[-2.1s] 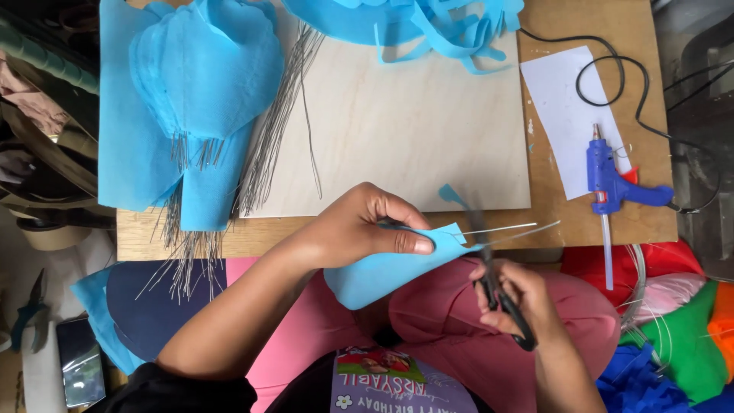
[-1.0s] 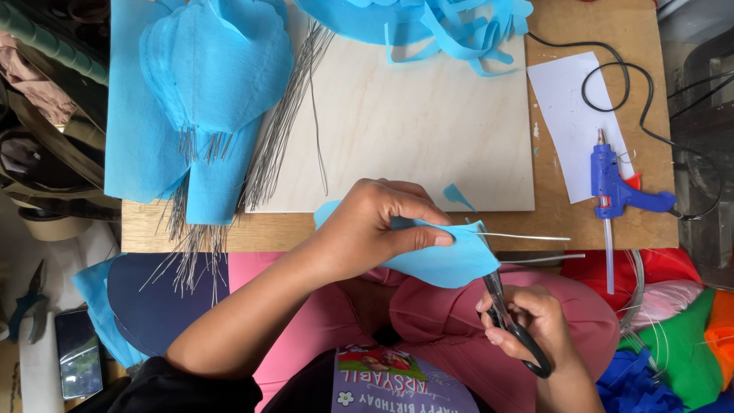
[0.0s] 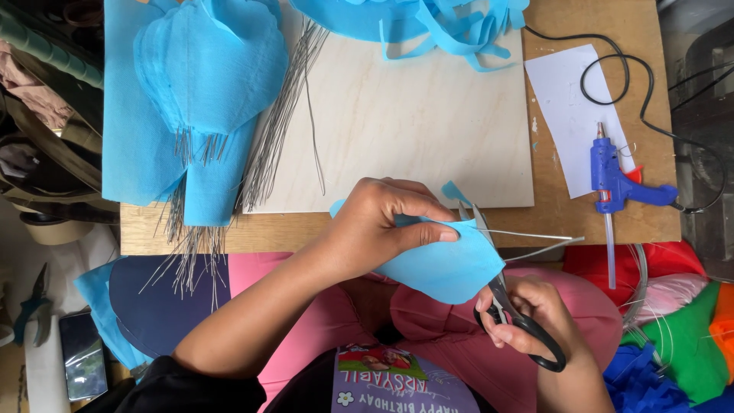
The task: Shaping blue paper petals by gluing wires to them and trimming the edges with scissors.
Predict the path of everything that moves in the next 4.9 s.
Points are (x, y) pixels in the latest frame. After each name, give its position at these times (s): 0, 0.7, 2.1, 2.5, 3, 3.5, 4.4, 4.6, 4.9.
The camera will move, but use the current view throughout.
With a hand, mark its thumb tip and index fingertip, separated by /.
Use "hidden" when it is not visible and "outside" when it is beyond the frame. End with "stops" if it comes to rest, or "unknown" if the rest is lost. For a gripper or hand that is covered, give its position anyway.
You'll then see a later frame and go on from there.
blue paper petal with wires: (429, 255) (425, 248) (422, 245) (423, 245) (421, 244) (422, 244) (416, 237) stops
right hand: (503, 334)/(484, 310) (495, 327)/(490, 306) (505, 337)/(475, 297) (502, 332)/(474, 297) (496, 321)/(481, 296) (508, 340)/(485, 303) (512, 339)/(490, 310) (514, 336)/(491, 305) (499, 323)/(494, 306)

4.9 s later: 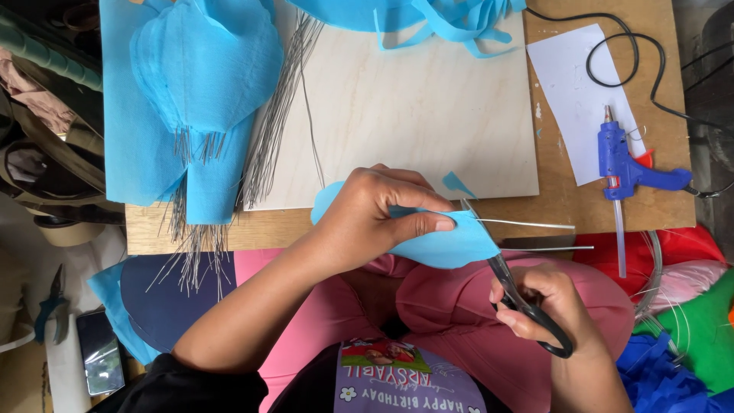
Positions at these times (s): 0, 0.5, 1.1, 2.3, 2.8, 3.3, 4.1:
black-handled scissors: (505, 278) (510, 292) (517, 298) (511, 299) stops
blue paper petal with wires: (411, 232) (381, 226) (357, 222) (358, 223) (353, 219) (344, 219) (339, 208)
left hand: (445, 228)/(453, 217) (435, 250)/(447, 237) (432, 256)/(434, 241) (434, 263)/(437, 241) (430, 264)/(436, 242) (428, 266)/(429, 247) (425, 264)/(418, 245)
right hand: (504, 319)/(498, 302) (528, 340)/(505, 308) (533, 343)/(515, 320) (533, 347)/(515, 322) (537, 345)/(525, 327) (540, 347)/(527, 326) (534, 342)/(525, 330)

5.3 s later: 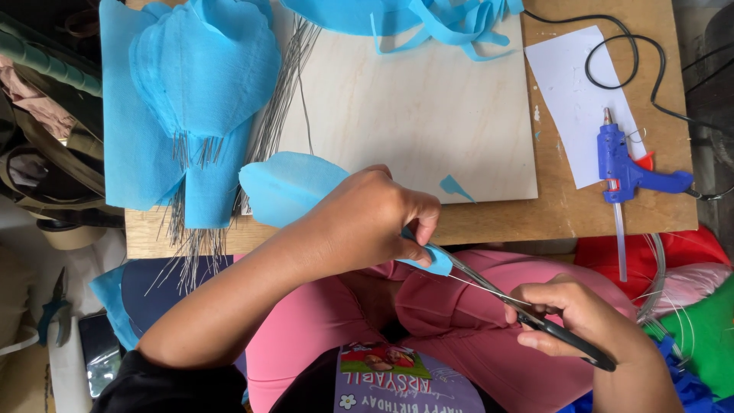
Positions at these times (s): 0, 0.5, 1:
black-handled scissors: (501, 297) (537, 227) (508, 131)
blue paper petal with wires: (338, 210) (311, 219) (304, 232)
left hand: (423, 266)/(415, 243) (400, 254)/(404, 213) (271, 176)/(272, 180)
right hand: (527, 343)/(518, 328) (518, 259)/(531, 232) (529, 175)/(531, 139)

